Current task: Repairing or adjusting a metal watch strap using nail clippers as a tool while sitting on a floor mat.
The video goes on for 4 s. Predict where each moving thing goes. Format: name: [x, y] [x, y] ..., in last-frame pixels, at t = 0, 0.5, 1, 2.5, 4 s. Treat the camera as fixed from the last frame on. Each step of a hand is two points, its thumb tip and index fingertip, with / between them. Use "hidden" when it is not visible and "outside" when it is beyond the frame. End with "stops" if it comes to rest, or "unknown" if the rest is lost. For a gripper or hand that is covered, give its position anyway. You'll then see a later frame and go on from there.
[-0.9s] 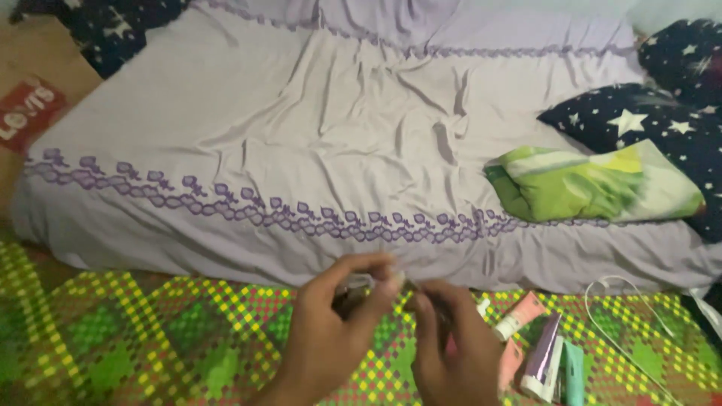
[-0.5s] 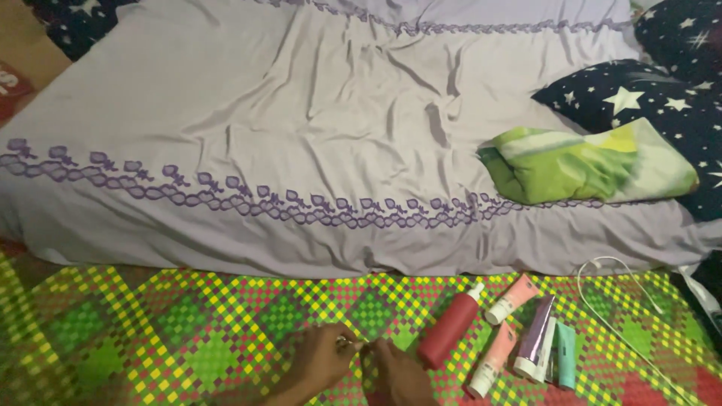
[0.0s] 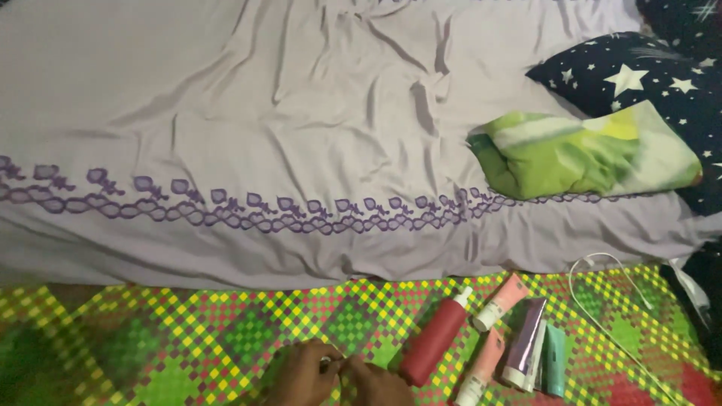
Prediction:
metal wristwatch: [327, 362] [303, 354] [277, 337] [283, 396] outside
silver nail clippers: [337, 360] [331, 352] [322, 341] [358, 401] outside
left hand: [339, 363]/[337, 355] [329, 358]/[325, 351] [306, 318]/[320, 324] [349, 387]/[343, 404] outside
right hand: [349, 388]/[346, 368] [353, 377]/[354, 355] [328, 377]/[339, 332] [407, 373]/[399, 327] [388, 369]/[373, 329]

